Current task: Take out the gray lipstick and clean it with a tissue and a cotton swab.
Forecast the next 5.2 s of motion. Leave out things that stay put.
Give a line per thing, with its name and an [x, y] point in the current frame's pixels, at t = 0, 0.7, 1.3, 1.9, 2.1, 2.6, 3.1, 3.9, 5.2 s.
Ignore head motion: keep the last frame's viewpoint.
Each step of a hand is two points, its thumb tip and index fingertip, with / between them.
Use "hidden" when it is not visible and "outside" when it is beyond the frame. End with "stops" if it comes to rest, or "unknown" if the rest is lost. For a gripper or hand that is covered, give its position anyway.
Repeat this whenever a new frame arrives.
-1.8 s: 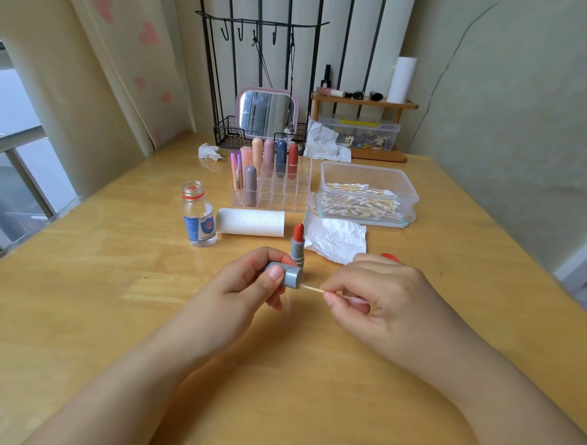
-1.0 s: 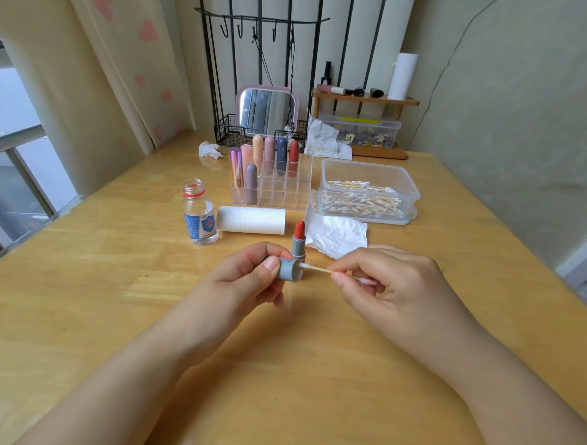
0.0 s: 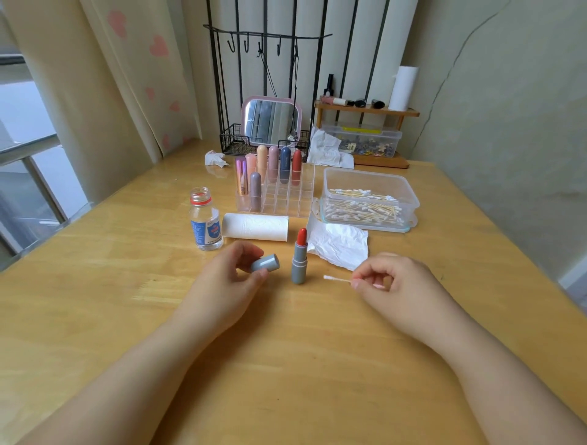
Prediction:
gray lipstick tube: [300, 258] [300, 258] [322, 250] [320, 245] [320, 236] [320, 246] [321, 251] [323, 252] [333, 264]
gray lipstick cap: [265, 264] [275, 261] hidden hidden hidden hidden hidden hidden [297, 252]
cotton swab: [353, 282] [335, 293] [327, 289] stops
left hand: [264, 266]/[265, 255] [304, 258]/[297, 241] [332, 251]/[331, 249] [323, 244]/[329, 251] [327, 239]/[326, 240] [326, 229]/[342, 238] [317, 234]/[345, 240] [315, 234]/[339, 236] [303, 258]/[312, 233]
right hand: [351, 281]/[350, 289] [332, 288]/[327, 289] [322, 269]/[305, 271] [327, 257]/[304, 271] [314, 253]/[308, 264] [316, 258]/[302, 275] [326, 243]/[296, 269] [334, 248]/[301, 264] [328, 273]/[319, 262]

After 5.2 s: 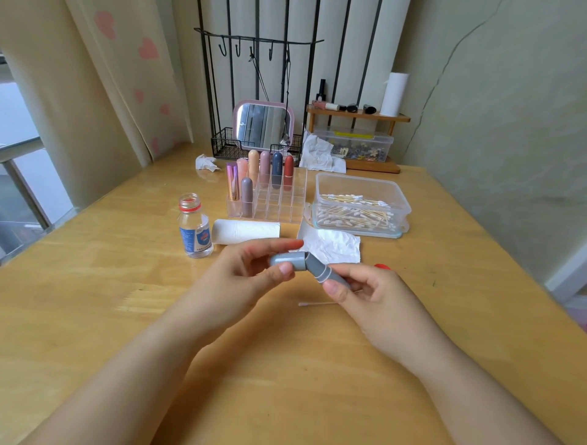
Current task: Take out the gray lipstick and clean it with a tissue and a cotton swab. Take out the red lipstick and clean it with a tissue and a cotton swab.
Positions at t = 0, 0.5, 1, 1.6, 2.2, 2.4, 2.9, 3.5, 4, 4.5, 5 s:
gray lipstick tube: [325, 273] [320, 291] [312, 259] [268, 194] [261, 204] stops
gray lipstick cap: [288, 261] [295, 270] [314, 232] [270, 173] [258, 188] stops
red lipstick tube: [288, 181] [288, 181] [288, 181] hidden hidden hidden [288, 177] [300, 224] [304, 260] [288, 256] [294, 249]
red lipstick cap: [289, 165] [289, 165] [289, 165] [289, 165] [289, 165] [289, 164] [288, 162] [312, 205] [363, 219] [316, 273] hidden
left hand: [294, 268]/[304, 242] [300, 276]/[293, 261] [276, 234]/[271, 236] [257, 235]/[254, 232] [253, 230]/[252, 228] [256, 224]/[254, 230] [258, 223]/[257, 228] [308, 224]/[299, 220] [306, 268]/[303, 271] [292, 267]/[290, 261] [306, 261]/[305, 256]
right hand: [320, 283]/[311, 271] [300, 298]/[298, 282] [306, 253]/[309, 250] [264, 187]/[267, 180] [256, 202]/[269, 197] [278, 161]/[281, 160] [287, 156]/[290, 158] [309, 205]/[309, 208] [349, 223]/[350, 220] [315, 271]/[310, 263] [301, 276]/[298, 249]

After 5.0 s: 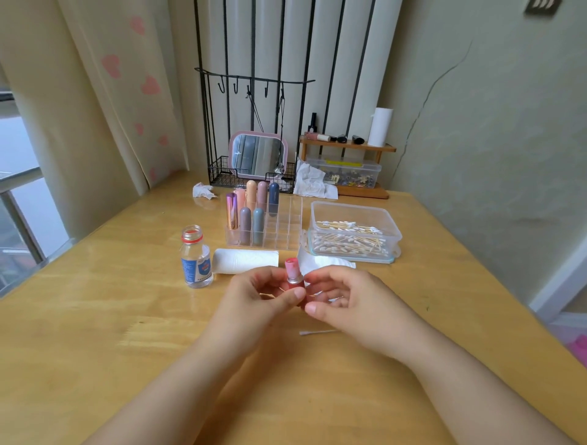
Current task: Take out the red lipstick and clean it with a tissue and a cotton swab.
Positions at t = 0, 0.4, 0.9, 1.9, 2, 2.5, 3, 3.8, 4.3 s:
red lipstick tube: [295, 280] [307, 279] [309, 290] [310, 290] [306, 288] [304, 282] [304, 283] [296, 269] [286, 260]
white tissue: [324, 262] [324, 262] [324, 262] [324, 262] [324, 262] [324, 262] [324, 262] [331, 278] [322, 266]
left hand: [307, 291]/[305, 287] [318, 298]/[312, 286] [316, 289]/[316, 279] [307, 289]/[319, 282] [308, 286]/[320, 286] [312, 286]/[320, 282] [310, 285]/[324, 283] [306, 293]/[303, 278] [295, 283]/[296, 268]
right hand: [303, 306]/[299, 280] [300, 310]/[306, 300] [300, 317]/[307, 306] [316, 287]/[289, 309] [313, 297]/[290, 305] [307, 299]/[293, 309] [306, 305]/[289, 316] [346, 270]/[356, 271] [342, 246]/[340, 227]

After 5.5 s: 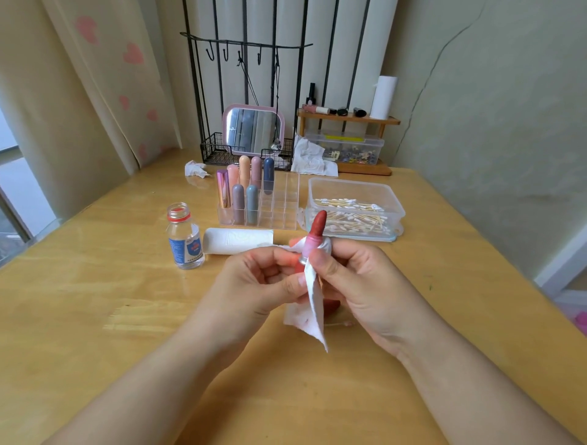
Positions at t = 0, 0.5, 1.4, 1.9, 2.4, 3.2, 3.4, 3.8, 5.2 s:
red lipstick tube: [311, 247] [317, 239] [326, 232] [327, 233] [330, 233] [333, 231] [330, 233] [335, 230] [306, 228]
white tissue: [310, 292] [308, 273] [314, 266] [315, 264] [317, 265] [314, 268] [314, 269] [313, 271] [311, 243]
left hand: [316, 282]/[312, 272] [319, 270]/[315, 267] [322, 264]/[320, 267] [323, 269]/[318, 268] [322, 273]/[319, 269] [309, 274]/[323, 263] [325, 277]/[326, 271] [319, 272]/[334, 275] [304, 265]/[301, 263]
right hand: [310, 254]/[286, 250] [311, 239]/[296, 247] [322, 225]/[303, 232] [326, 226]/[305, 232] [329, 230]/[306, 230] [323, 227]/[309, 228] [330, 227]/[306, 224] [339, 235]/[310, 230] [304, 246]/[310, 258]

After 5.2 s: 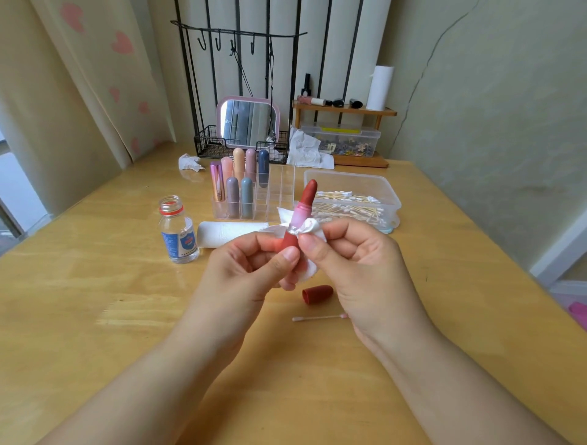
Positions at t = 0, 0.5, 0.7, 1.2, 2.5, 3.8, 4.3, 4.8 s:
red lipstick tube: [299, 218] [254, 238] [269, 255] [281, 265] [296, 248] stops
red lipstick cap: [317, 295] [317, 295] [317, 295] [317, 295] [338, 290] [345, 292] [353, 287] [345, 288]
white tissue: [305, 234] [342, 246] [342, 248] [342, 251] [351, 249] [373, 328] [373, 321] [363, 321]
left hand: [299, 256]/[295, 255] [268, 252]/[269, 249] [277, 267]/[274, 264] [286, 277]/[277, 270] [331, 298]/[358, 262] [353, 308]/[350, 289] [341, 283]/[346, 290] [343, 282]/[330, 287]
right hand: [298, 238]/[304, 249] [344, 224]/[351, 230] [343, 228]/[349, 235] [343, 228]/[349, 236] [349, 226]/[357, 235] [352, 296]/[348, 285] [348, 284]/[357, 291] [339, 292]/[361, 297]

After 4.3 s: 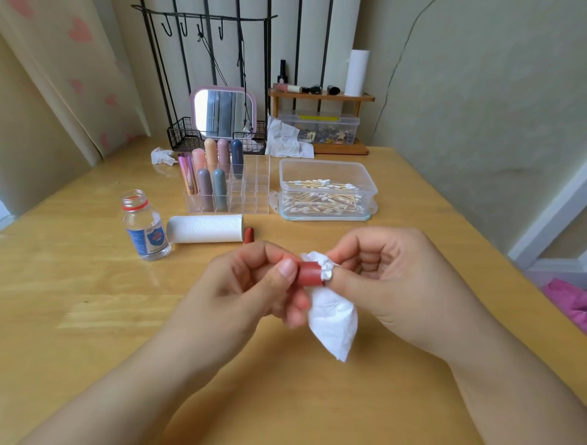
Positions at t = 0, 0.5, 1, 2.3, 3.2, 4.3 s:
cotton swab: [302, 306] [302, 306] [302, 306] [302, 306] [343, 256] [311, 257]
red lipstick tube: [249, 236] [249, 236] [249, 236] [249, 236] [249, 236] [231, 244]
red lipstick cap: [306, 273] [301, 275] [299, 275] [208, 214] [285, 298] [275, 310]
white tissue: [331, 307] [312, 309] [314, 312] [274, 254] [283, 244] [283, 244]
left hand: [299, 271]/[309, 278] [302, 269]/[294, 275] [310, 291]/[289, 275] [216, 208]/[220, 202] [294, 292]/[300, 287] [263, 253]/[261, 255]
right hand: [307, 271]/[318, 278] [301, 280]/[321, 284] [299, 285]/[317, 283] [299, 250]/[284, 245] [335, 256]/[330, 255] [299, 262]/[292, 267]

